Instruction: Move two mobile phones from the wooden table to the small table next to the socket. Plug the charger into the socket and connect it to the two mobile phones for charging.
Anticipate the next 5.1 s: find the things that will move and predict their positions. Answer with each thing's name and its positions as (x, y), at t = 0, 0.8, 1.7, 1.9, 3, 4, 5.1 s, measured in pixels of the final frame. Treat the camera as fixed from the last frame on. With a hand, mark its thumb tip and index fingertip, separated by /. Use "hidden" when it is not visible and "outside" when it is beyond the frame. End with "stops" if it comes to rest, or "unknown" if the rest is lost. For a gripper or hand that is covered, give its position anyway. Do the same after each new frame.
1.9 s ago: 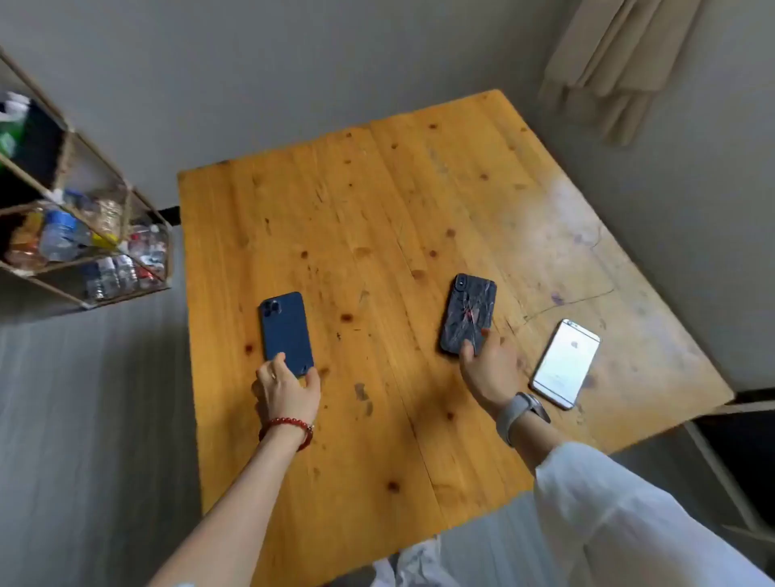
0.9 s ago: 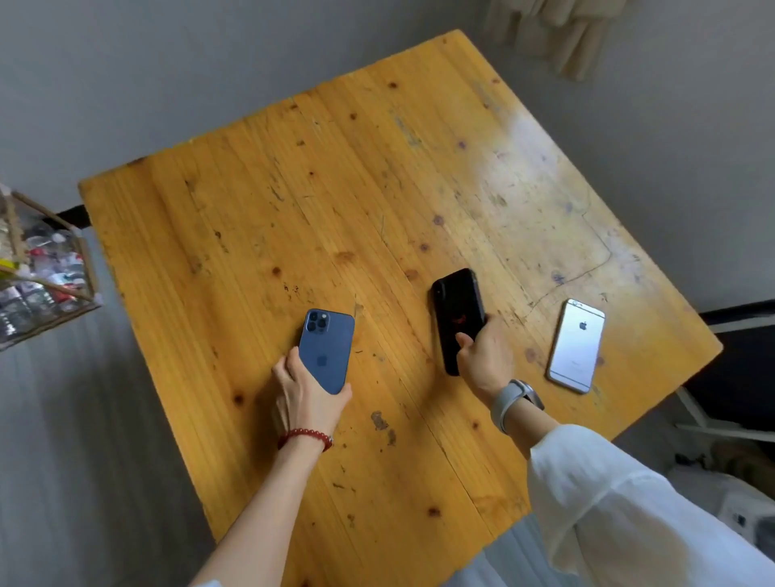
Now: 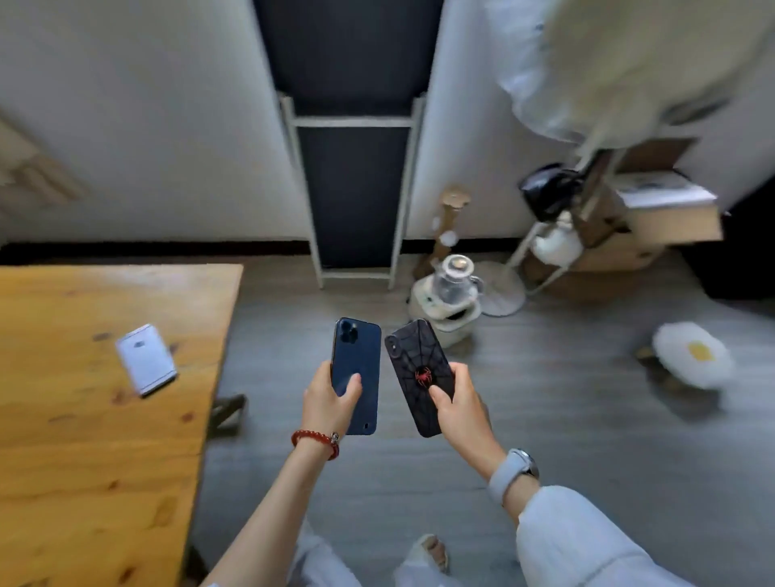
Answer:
blue phone: (356, 373) outside outside outside outside outside outside
black phone with spider case: (421, 375) outside outside outside outside outside outside
left hand: (355, 375)/(350, 372) outside outside outside outside outside outside
right hand: (433, 386)/(438, 371) outside outside outside outside outside outside

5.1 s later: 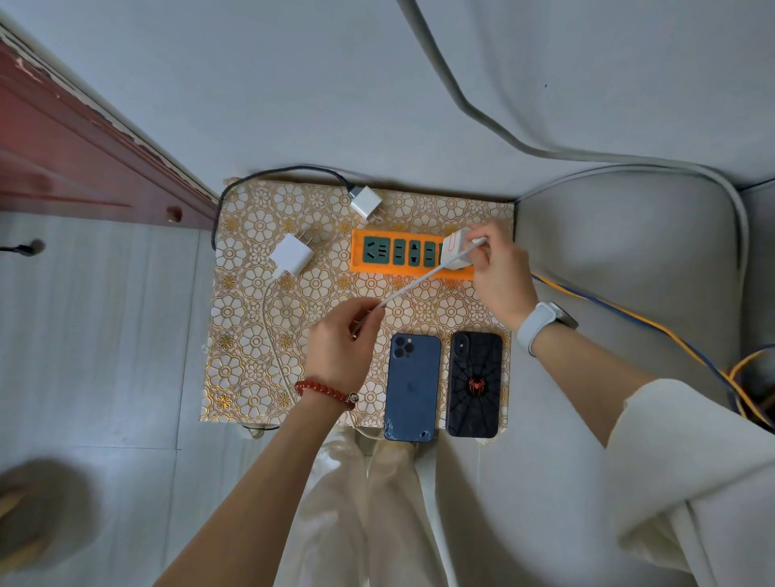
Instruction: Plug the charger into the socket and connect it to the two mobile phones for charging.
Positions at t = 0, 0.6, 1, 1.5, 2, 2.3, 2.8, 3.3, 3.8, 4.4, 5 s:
rounded white charger with cable: (458, 248) (450, 252) (451, 252) (450, 252) (457, 255) (460, 256) (463, 264) (475, 279) (466, 271) (479, 286) (470, 276)
left hand: (378, 306)/(382, 303) (352, 312)/(356, 310) (365, 310)/(369, 311) (380, 345)/(381, 352) (424, 423)/(444, 421) (346, 320)/(370, 343) (338, 385)/(345, 360) (331, 388)/(367, 406) (226, 442)/(257, 424) (352, 474)/(328, 423) (289, 502)/(296, 504)
right hand: (474, 245)/(469, 239) (454, 257)/(452, 220) (460, 255)/(444, 229) (435, 412)/(426, 362) (523, 319)/(498, 326) (433, 378)/(403, 365) (489, 424)/(475, 421) (415, 520)/(396, 548) (555, 456)/(548, 449) (509, 485)/(486, 451) (625, 416)/(603, 430)

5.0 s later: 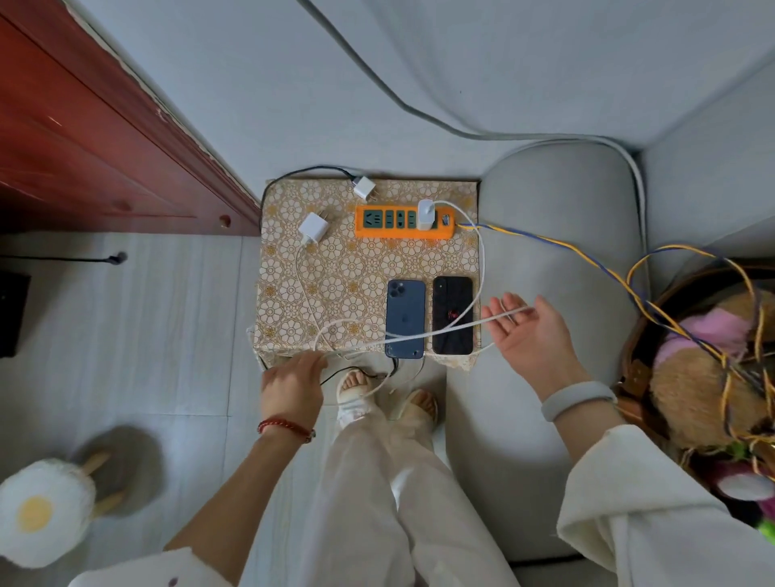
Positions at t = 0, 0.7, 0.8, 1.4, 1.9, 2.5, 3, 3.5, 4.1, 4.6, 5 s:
black phone with spider case: (453, 315) (453, 315) (453, 315) (453, 315) (453, 315) (449, 313) (425, 306) (382, 291) (383, 288) (417, 300) (448, 306)
left hand: (316, 360)/(320, 365) (405, 319)/(418, 334) (420, 307)/(436, 318) (445, 381)/(447, 367) (434, 363)/(442, 358) (443, 320)/(442, 326) (417, 312)/(414, 310) (376, 298)/(377, 295) (382, 301)/(378, 299) (411, 312)/(407, 306) (442, 315)/(437, 309)
right hand: (531, 293)/(510, 297) (450, 378)/(439, 378) (439, 395)/(425, 395) (509, 308)/(496, 307) (474, 328)/(471, 329) (478, 329)/(467, 331) (475, 331)/(465, 310) (417, 330)/(408, 342) (413, 326)/(403, 345) (436, 340)/(431, 362) (488, 305)/(479, 274)

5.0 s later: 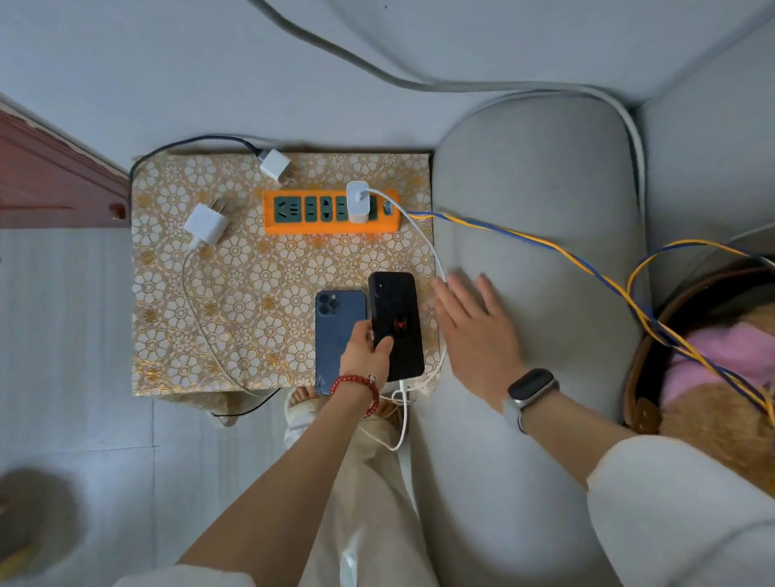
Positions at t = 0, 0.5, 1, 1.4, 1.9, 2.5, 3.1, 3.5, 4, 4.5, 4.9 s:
black phone with spider case: (396, 324) (406, 311) stops
square white charger with cable: (206, 224) (206, 224) (206, 224) (206, 224) (216, 269) (284, 207) (314, 190) (311, 200) (315, 200) (286, 189) (281, 191)
left hand: (388, 338)/(382, 327) (404, 336)/(387, 315) (380, 325)/(373, 305) (189, 300)/(167, 284) (191, 288)/(205, 281) (201, 264)/(209, 267) (182, 197)/(196, 199) (180, 201)/(195, 203) (203, 217)/(215, 220) (212, 249)/(217, 243) (201, 286)/(225, 276)
right hand: (446, 325)/(433, 283) (444, 321)/(437, 278) (425, 332)/(421, 304) (304, 319)/(300, 304) (252, 278)/(211, 232) (276, 233)/(277, 192) (317, 214)/(330, 174) (313, 207)/(319, 181) (325, 200)/(327, 180) (258, 349)/(253, 298) (252, 304)/(242, 308)

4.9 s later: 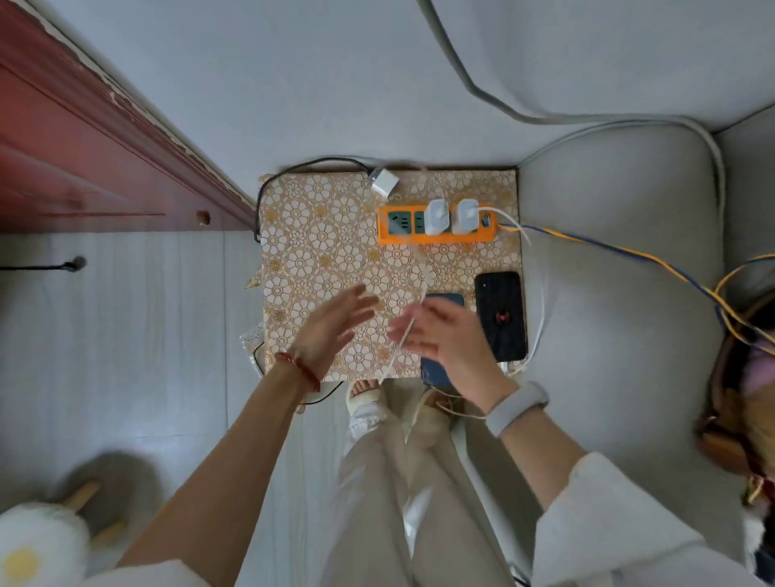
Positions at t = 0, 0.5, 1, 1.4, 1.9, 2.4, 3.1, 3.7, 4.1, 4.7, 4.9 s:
blue phone: (442, 339) (442, 339) (442, 339) (442, 339) (442, 339) (447, 337) (445, 332) (445, 335) (443, 341) (451, 313) (452, 311)
square white charger with cable: (436, 217) (446, 229) (458, 240) (456, 236) (453, 233) (444, 223) (446, 222) (453, 226) (449, 224) (436, 217) (436, 217)
left hand: (364, 295)/(370, 285) (342, 342)/(355, 340) (354, 409)/(306, 356) (432, 440)/(434, 471) (406, 461)/(392, 474) (451, 356)/(417, 340) (472, 330)/(438, 342) (458, 316)/(444, 336) (460, 328)/(444, 345) (475, 330)/(426, 318) (474, 328)/(429, 316)
right hand: (410, 310)/(401, 313) (412, 435)/(404, 452) (462, 433)/(459, 463) (530, 393)/(528, 390) (576, 342)/(563, 343) (520, 364)/(501, 364) (511, 379)/(499, 372) (501, 373)/(489, 369) (493, 380)/(487, 382) (521, 359)/(508, 339) (505, 361)/(498, 324)

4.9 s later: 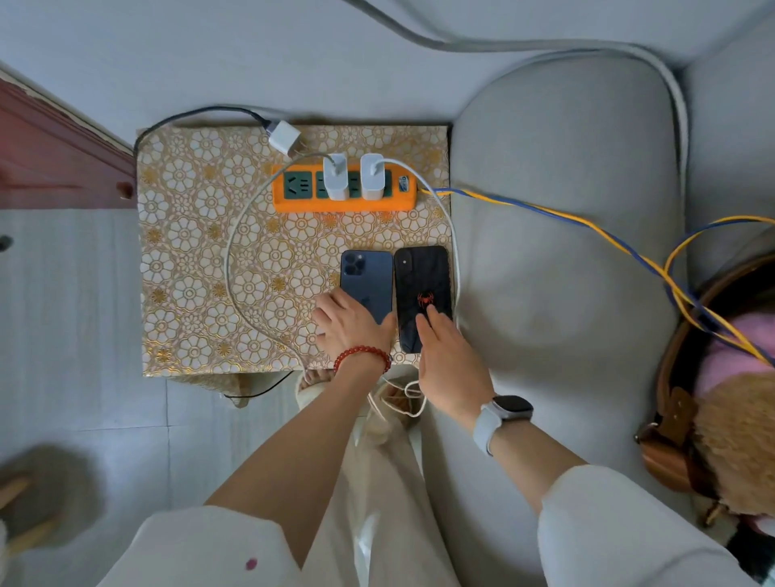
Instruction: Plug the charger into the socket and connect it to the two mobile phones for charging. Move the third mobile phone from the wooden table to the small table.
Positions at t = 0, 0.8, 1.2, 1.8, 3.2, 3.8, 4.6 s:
square white charger with cable: (335, 176) (335, 176) (329, 178) outside hidden hidden hidden
left hand: (392, 311)/(339, 297) (333, 312)/(322, 278) (370, 326)/(361, 307) outside unknown
right hand: (422, 350)/(419, 307) (406, 353)/(403, 326) (430, 344)/(417, 324) outside unknown

